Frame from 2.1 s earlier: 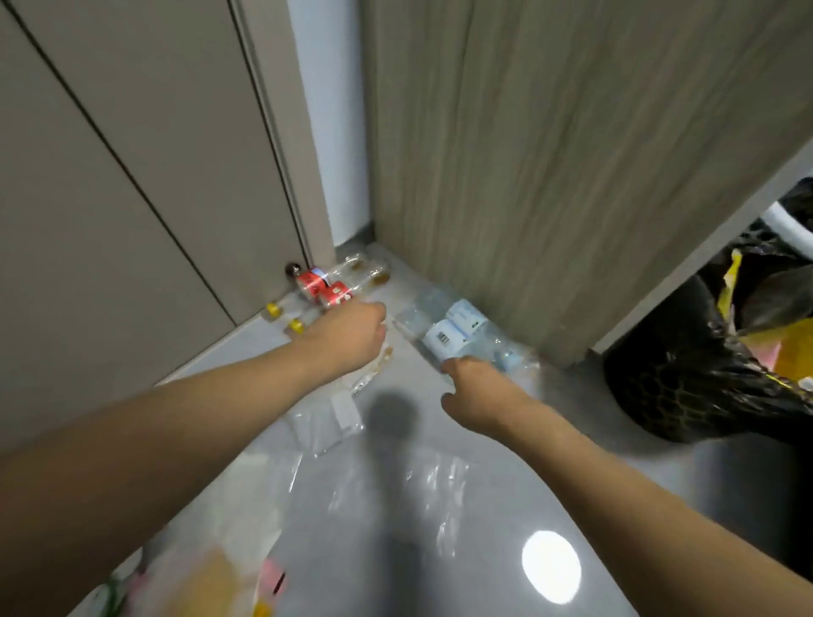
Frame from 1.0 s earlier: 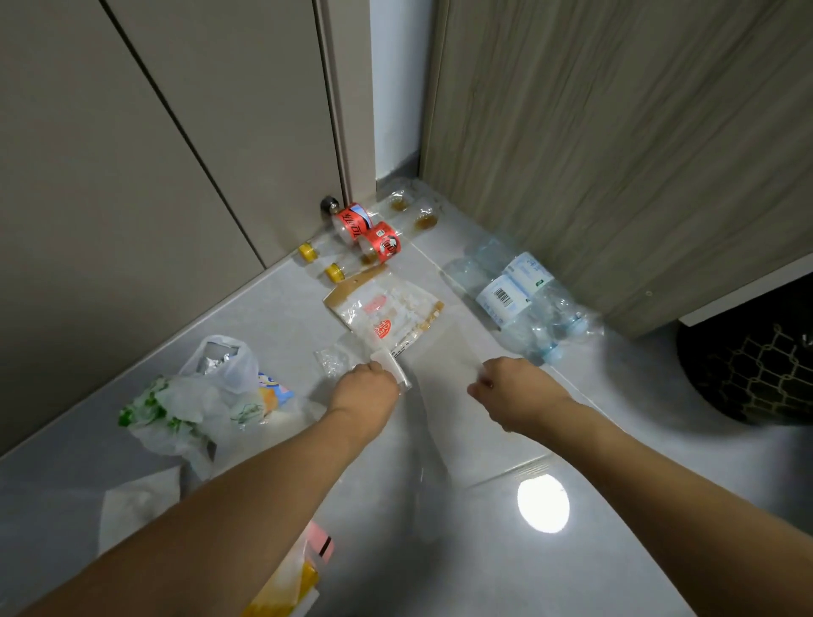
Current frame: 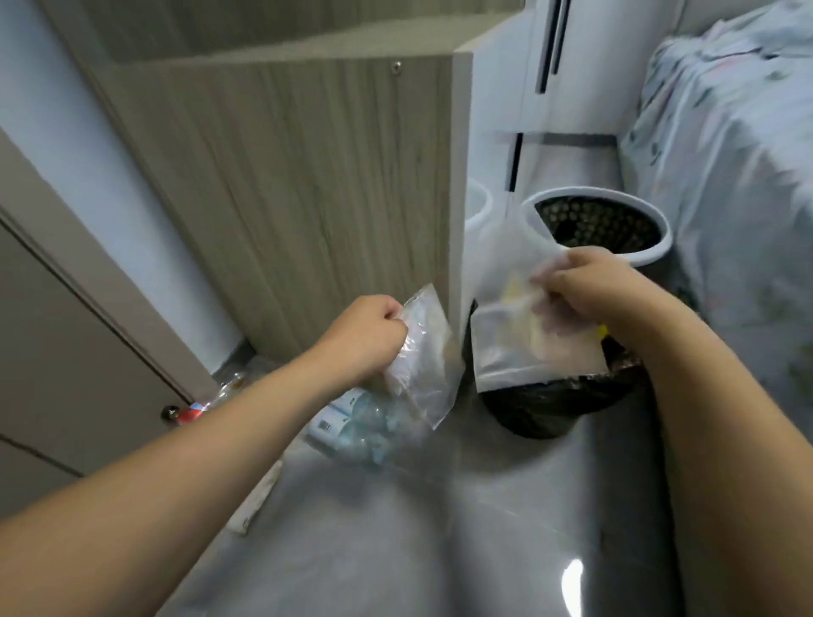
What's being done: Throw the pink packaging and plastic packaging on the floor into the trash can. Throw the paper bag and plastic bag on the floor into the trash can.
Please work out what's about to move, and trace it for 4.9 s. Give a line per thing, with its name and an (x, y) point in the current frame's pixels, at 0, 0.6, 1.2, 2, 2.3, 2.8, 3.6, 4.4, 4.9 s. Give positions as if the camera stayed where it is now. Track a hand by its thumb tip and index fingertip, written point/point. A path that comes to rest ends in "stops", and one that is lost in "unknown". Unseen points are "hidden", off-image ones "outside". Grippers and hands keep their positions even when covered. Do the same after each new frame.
clear crinkled plastic wrapper: (423, 357) (540, 263) (575, 312) (565, 314) (565, 314) hidden hidden hidden hidden
large translucent zip bag: (530, 321) (587, 298) (606, 332) (593, 338) (588, 340) hidden hidden hidden hidden
white and brown paper pouch: (258, 496) (258, 496) (258, 496) (258, 496) (258, 496) (258, 496) (222, 531) (196, 515) (373, 334)
frosted white zip bag: outside outside outside outside outside outside outside outside (237, 420)
left hand: (389, 331)/(392, 338) (508, 232)/(511, 232) (562, 337)/(566, 341) (518, 363)/(527, 364) (409, 385)/(415, 376) (182, 474)/(186, 476) (99, 590)/(108, 566) (98, 608)/(94, 594) (238, 395)/(244, 396)
right hand: (544, 282)/(533, 289) (580, 309)/(575, 310) (633, 306)/(637, 282) (587, 318)/(573, 307) (463, 360)/(458, 349) (272, 464)/(274, 444) (219, 537)/(252, 493) (195, 506)/(201, 500) (366, 308)/(370, 311)

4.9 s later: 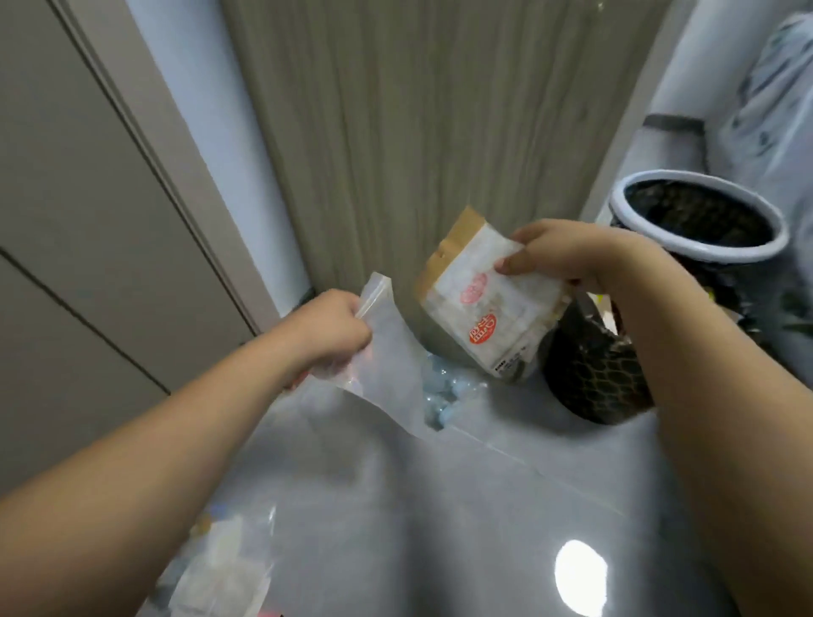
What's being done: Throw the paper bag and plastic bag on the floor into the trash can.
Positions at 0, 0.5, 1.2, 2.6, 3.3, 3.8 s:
white and brown paper pouch: (489, 296) (779, 264) (727, 325) hidden hidden hidden
frosted white zip bag: (384, 360) (687, 288) (713, 259) hidden hidden hidden
small translucent white pouch: (224, 545) (224, 545) (224, 545) (224, 545) (226, 545) (211, 568)
left hand: (357, 338)/(364, 339) (629, 253)/(623, 260) (671, 222)/(666, 223) (246, 408)/(245, 406) outside outside
right hand: (495, 268)/(495, 273) (792, 234)/(782, 238) (738, 294)/(780, 283) (314, 394)/(312, 366) (253, 552)/(277, 524) (249, 538)/(250, 542)

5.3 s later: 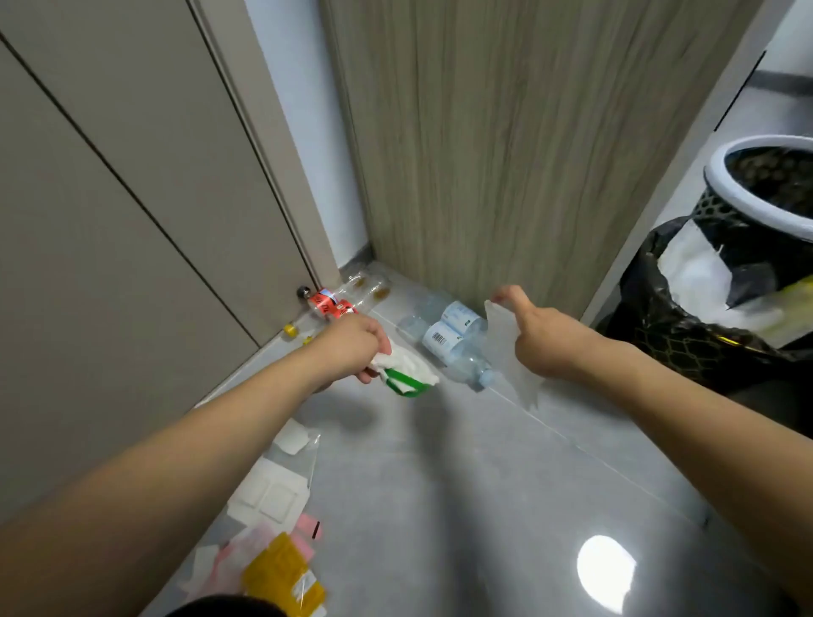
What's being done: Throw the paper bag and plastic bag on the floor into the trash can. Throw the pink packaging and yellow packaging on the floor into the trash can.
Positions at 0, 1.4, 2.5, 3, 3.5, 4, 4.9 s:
white wipe with green stripe: (404, 371) (418, 376) (415, 386) (599, 249) (771, 223) (779, 264) hidden
small translucent white pouch: (508, 351) (445, 337) (464, 369) (711, 247) (749, 303) (724, 272) hidden
left hand: (365, 350)/(387, 355) (388, 382)/(393, 390) (364, 372)/(365, 383) (545, 256)/(579, 256) (713, 222)/(738, 225) (649, 275)/(644, 280) (197, 504)/(195, 508)
right hand: (532, 336)/(499, 308) (450, 360)/(455, 357) (464, 385)/(472, 377) (744, 263)/(738, 200) outside (742, 283)/(747, 255) (288, 467)/(290, 443)

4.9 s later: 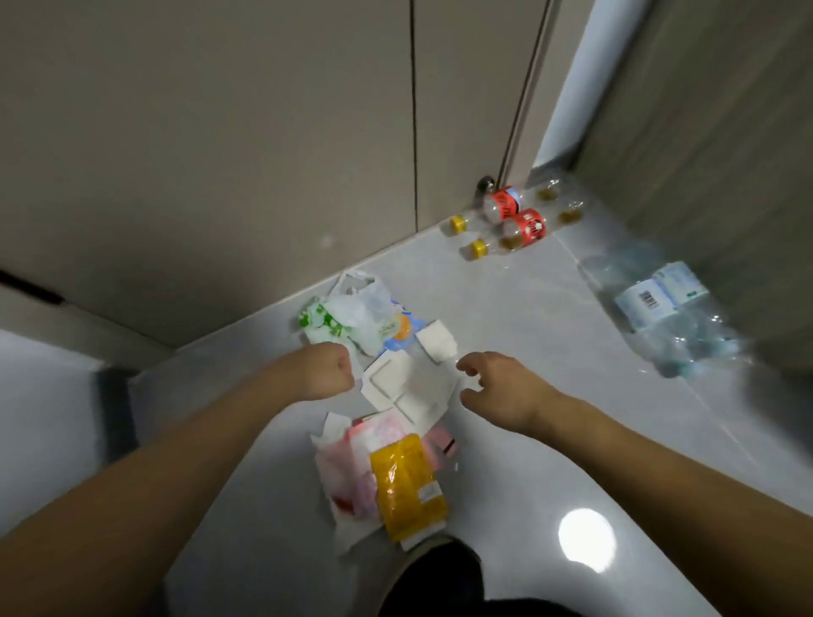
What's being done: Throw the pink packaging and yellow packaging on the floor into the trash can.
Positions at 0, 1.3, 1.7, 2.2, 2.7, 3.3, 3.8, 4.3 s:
pink and white plastic bag: (354, 464) (387, 397) (450, 336) outside outside outside outside outside
yellow packet: (408, 486) (450, 440) (602, 375) outside outside outside stops
left hand: (347, 380)/(343, 382) (371, 378)/(368, 385) (446, 306)/(425, 312) outside outside outside outside (579, 309)/(568, 314)
right hand: (462, 388)/(458, 359) (452, 402)/(446, 397) (589, 330)/(583, 327) outside outside outside outside (671, 357)/(654, 329)

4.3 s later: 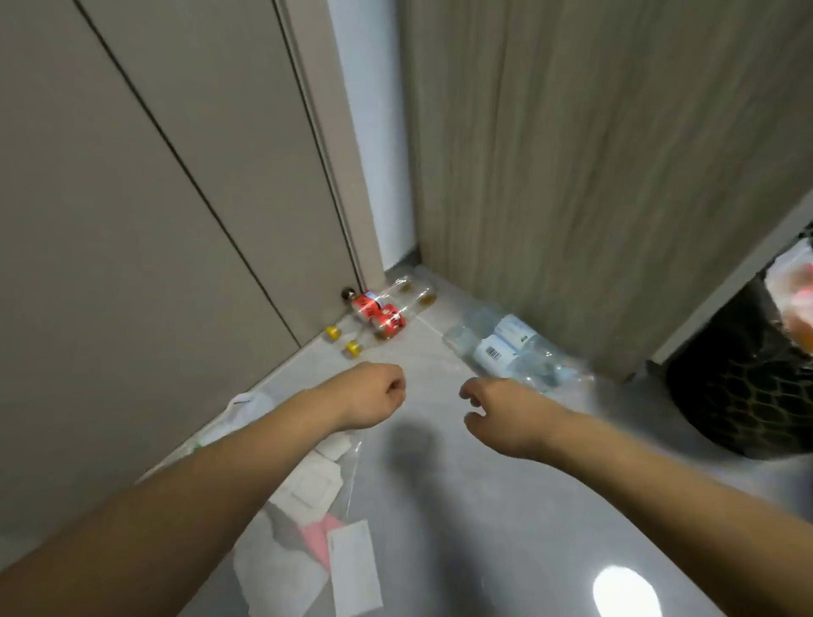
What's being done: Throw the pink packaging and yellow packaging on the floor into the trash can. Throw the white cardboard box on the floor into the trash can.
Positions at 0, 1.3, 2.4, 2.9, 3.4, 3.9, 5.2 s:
white tissue: (273, 570) (291, 532) outside outside outside stops
flat white card: (354, 567) (385, 561) outside outside outside outside outside
left hand: (402, 388)/(402, 392) (277, 514)/(291, 515) (788, 260)/(802, 265) outside outside (643, 316)/(625, 303) (333, 497)/(287, 450)
right hand: (468, 407)/(461, 386) (371, 519)/(374, 520) outside outside outside (713, 309)/(728, 316) (357, 449)/(346, 428)

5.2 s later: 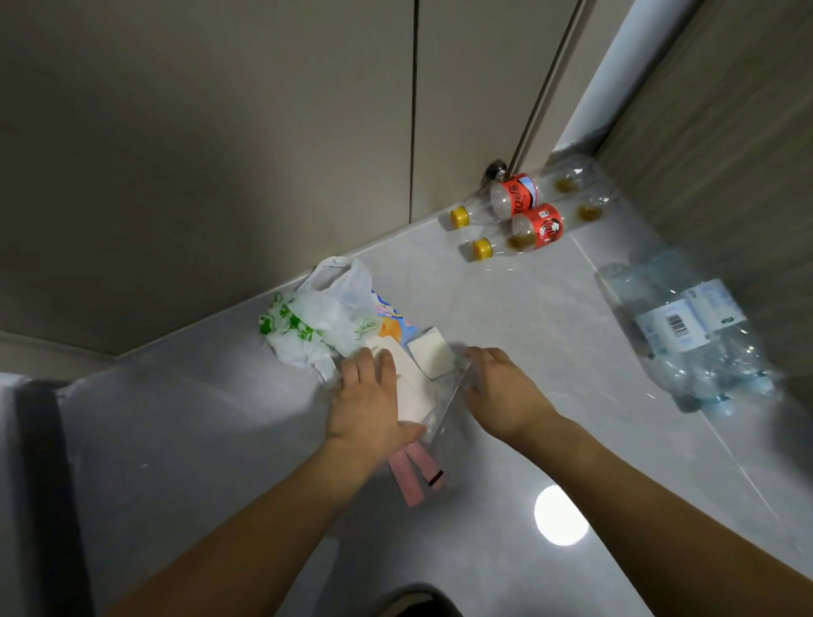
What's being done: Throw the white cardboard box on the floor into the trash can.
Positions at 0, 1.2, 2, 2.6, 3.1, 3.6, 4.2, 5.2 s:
white cardboard tray: (401, 379) (788, 330) hidden outside outside outside outside hidden
small white cardboard box: (432, 352) outside outside outside outside hidden hidden hidden
left hand: (426, 420)/(381, 346) outside unknown
right hand: (474, 384)/(460, 349) outside outside outside outside outside outside (431, 473)/(436, 444)

